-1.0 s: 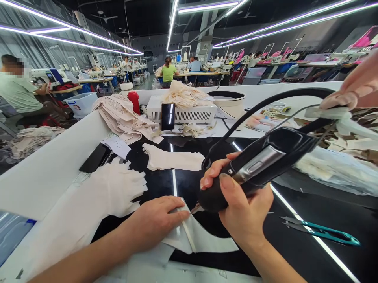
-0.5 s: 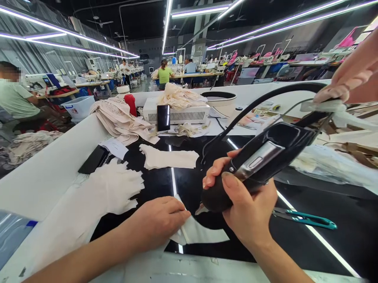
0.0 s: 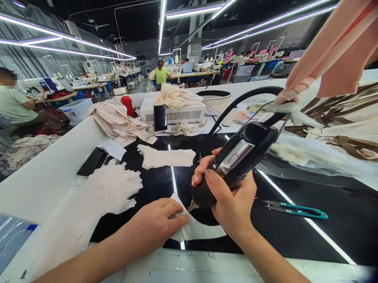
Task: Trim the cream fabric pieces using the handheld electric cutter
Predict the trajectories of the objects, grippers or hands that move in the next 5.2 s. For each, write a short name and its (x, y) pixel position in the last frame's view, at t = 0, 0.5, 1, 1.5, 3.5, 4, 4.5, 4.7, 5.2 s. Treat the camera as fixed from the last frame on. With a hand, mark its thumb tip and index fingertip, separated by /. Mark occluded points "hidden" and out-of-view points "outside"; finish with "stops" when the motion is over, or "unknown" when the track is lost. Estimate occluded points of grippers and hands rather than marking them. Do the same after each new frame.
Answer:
black handheld electric cutter: (234, 163) (243, 170) (303, 184) (304, 183) (296, 152) stops
cream fabric piece: (182, 224) (184, 225) (180, 223) (173, 218) (169, 185) (170, 157) (164, 157) stops
left hand: (179, 217)/(188, 220) (174, 216)/(187, 222) (189, 230)/(197, 230) (192, 231)/(200, 232) (165, 149)/(168, 147) (159, 151)/(155, 147) (141, 156)/(139, 155) (115, 167)/(111, 174) (110, 182)/(107, 185)
right hand: (199, 165)/(213, 161) (204, 170)/(220, 169) (240, 182)/(251, 169) (231, 180)/(248, 170) unknown

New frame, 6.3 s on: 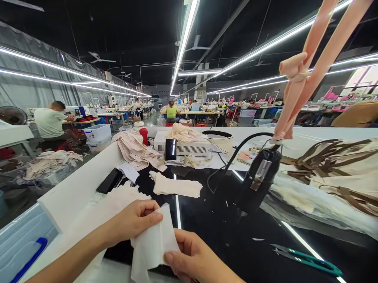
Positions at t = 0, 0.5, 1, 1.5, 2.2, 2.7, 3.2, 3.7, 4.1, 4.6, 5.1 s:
black handheld electric cutter: (260, 179) (260, 179) (260, 179) (260, 179) (261, 181) (248, 189) (249, 206) (241, 205) (235, 205) (229, 204) (227, 203)
cream fabric piece: (152, 242) (158, 239) (184, 242) (184, 249) (184, 241) (182, 241) (181, 237) (180, 236) (179, 236) (180, 241) (180, 240)
left hand: (172, 217)/(155, 222) (168, 208)/(159, 219) (193, 271)/(185, 251) (189, 270)/(187, 254) (193, 267)/(195, 265) outside/(195, 275) (200, 267)/(197, 279) (203, 266)/(197, 279) (200, 259)/(200, 269) (195, 265)/(200, 276) (194, 269)/(204, 272)
right hand: (160, 258)/(159, 257) (158, 263)/(179, 264) (199, 218)/(182, 212) (198, 223)/(184, 227) (236, 193)/(270, 168) (222, 196)/(238, 188) (234, 222)/(243, 197) (227, 223)/(239, 201) (227, 222)/(238, 201) (227, 221)/(238, 198) (226, 221)/(240, 198)

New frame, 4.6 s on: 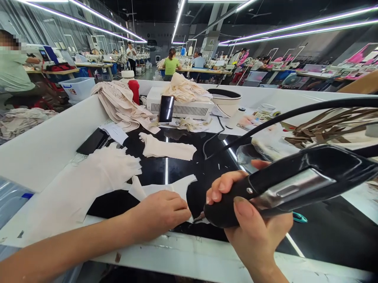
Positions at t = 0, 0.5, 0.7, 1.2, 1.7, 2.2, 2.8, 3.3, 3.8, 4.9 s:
black handheld electric cutter: (283, 187) (284, 186) (285, 187) (285, 187) (282, 184) (282, 187) (328, 187) (279, 165) (278, 162) (276, 163)
cream fabric piece: (168, 194) (168, 194) (167, 193) (167, 193) (167, 192) (166, 191) (167, 208) (166, 212) (163, 213) (163, 213)
left hand: (180, 212)/(183, 219) (179, 215)/(187, 216) (179, 215)/(188, 216) (177, 217)/(187, 216) (178, 217)/(188, 217) (178, 216)/(187, 217) (174, 231)/(178, 233) (192, 208)/(195, 208) (191, 210)/(195, 203) (193, 209)/(196, 203)
right hand: (234, 191)/(251, 163) (233, 191)/(254, 163) (234, 189)/(251, 164) (232, 189)/(251, 163) (229, 185)/(249, 162) (229, 184)/(247, 162) (248, 180)/(270, 161) (231, 159)/(246, 159) (229, 160)/(244, 159) (230, 159)/(243, 161)

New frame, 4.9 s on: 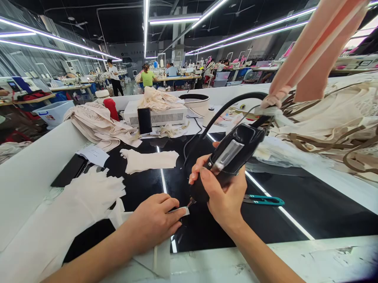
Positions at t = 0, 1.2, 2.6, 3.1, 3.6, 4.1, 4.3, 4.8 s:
black handheld electric cutter: (227, 161) (240, 167) (238, 166) (237, 170) (239, 171) (249, 183) (248, 186) (249, 189)
cream fabric piece: (155, 232) (158, 236) (163, 240) (163, 241) (159, 236) (155, 228) (153, 228) (155, 223)
left hand: (183, 219)/(186, 211) (171, 221)/(175, 220) (171, 220)/(177, 220) (171, 220)/(177, 220) (163, 222)/(177, 215) (149, 230)/(171, 222) (153, 228)/(168, 229) (177, 247)/(176, 228)
right hand: (197, 163)/(211, 161) (206, 171)/(221, 153) (202, 168)/(217, 150) (200, 173)/(214, 158) (202, 175)/(219, 157) (199, 185)/(227, 168) (199, 187)/(226, 177) (197, 193)/(224, 186)

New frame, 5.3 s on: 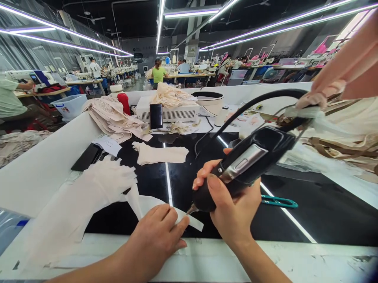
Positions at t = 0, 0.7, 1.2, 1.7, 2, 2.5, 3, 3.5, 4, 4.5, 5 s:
black handheld electric cutter: (243, 167) (220, 163) (228, 172) (224, 164) (226, 163) (236, 155) (254, 175) (248, 177) (250, 176) (247, 178) (237, 169)
cream fabric piece: (161, 212) (162, 213) (161, 217) (163, 217) (165, 218) (160, 210) (165, 205) (164, 206) (159, 210) (160, 210) (162, 211)
left hand: (190, 242)/(186, 218) (190, 243)/(187, 219) (180, 244)/(178, 223) (182, 245)/(180, 225) (184, 247)/(181, 226) (156, 211)/(167, 209) (169, 215)/(165, 199) (170, 217)/(162, 204) (183, 235)/(186, 236) (177, 229)/(181, 225) (179, 233)/(184, 227)
right hand: (201, 167)/(222, 165) (186, 164)/(204, 162) (187, 173)/(212, 166) (184, 170)/(205, 159) (188, 168)/(206, 155) (194, 160)/(214, 148) (209, 180)/(226, 160) (205, 184)/(221, 162) (205, 182)/(219, 162) (206, 182)/(222, 163) (205, 171)/(221, 153)

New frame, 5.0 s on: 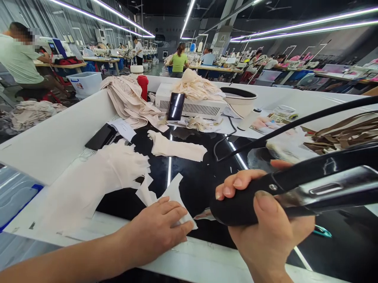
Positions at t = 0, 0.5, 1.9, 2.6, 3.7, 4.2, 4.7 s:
black handheld electric cutter: (304, 189) (295, 181) (294, 193) (301, 185) (275, 176) (278, 176) (265, 166)
cream fabric piece: (169, 204) (170, 203) (175, 216) (174, 217) (177, 220) stops
left hand: (185, 230)/(191, 225) (186, 231)/(191, 223) (176, 212)/(180, 209) (174, 227)/(183, 216) (178, 206)/(182, 206) (173, 207)/(179, 205) (174, 211)/(179, 206)
right hand: (254, 182)/(271, 163) (236, 174)/(256, 160) (232, 186)/(255, 174) (241, 179)/(259, 165) (220, 169)/(244, 162) (223, 170)/(246, 162) (215, 161)/(240, 153)

